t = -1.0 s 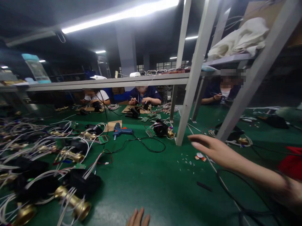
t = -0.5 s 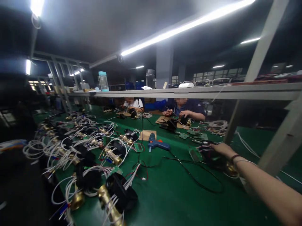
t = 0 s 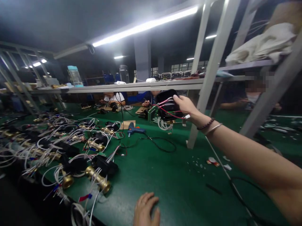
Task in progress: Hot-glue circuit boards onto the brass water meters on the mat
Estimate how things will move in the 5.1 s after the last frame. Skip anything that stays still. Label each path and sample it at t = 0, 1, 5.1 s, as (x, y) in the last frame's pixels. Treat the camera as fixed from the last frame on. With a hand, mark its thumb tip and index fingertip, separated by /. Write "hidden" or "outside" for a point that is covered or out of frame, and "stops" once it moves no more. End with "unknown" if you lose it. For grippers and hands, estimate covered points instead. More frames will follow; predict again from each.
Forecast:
brass water meter with black housing and wired circuit board: (168, 108) (185, 209) outside
left hand: (156, 207)/(156, 192) (162, 218)/(158, 193) outside
right hand: (174, 97)/(172, 103) (199, 206)/(195, 202) outside

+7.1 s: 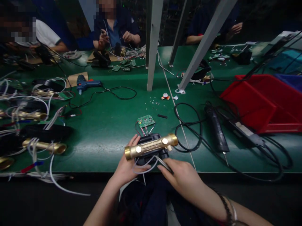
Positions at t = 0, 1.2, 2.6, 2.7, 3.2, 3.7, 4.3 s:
small flat black strip: (162, 116) (162, 116) (162, 116) (162, 116) (162, 116) (162, 116) (170, 108)
left hand: (147, 166)/(139, 139) (150, 166)/(142, 138) (152, 167)/(142, 139) (152, 167)/(141, 139) (152, 166)/(141, 138) (149, 159)/(140, 140) (152, 158)/(142, 137)
right hand: (163, 165)/(164, 167) (163, 177)/(152, 168) (156, 170)/(154, 170) (157, 168)/(154, 168) (158, 173)/(153, 171) (170, 157)/(167, 158) (172, 116)/(166, 105)

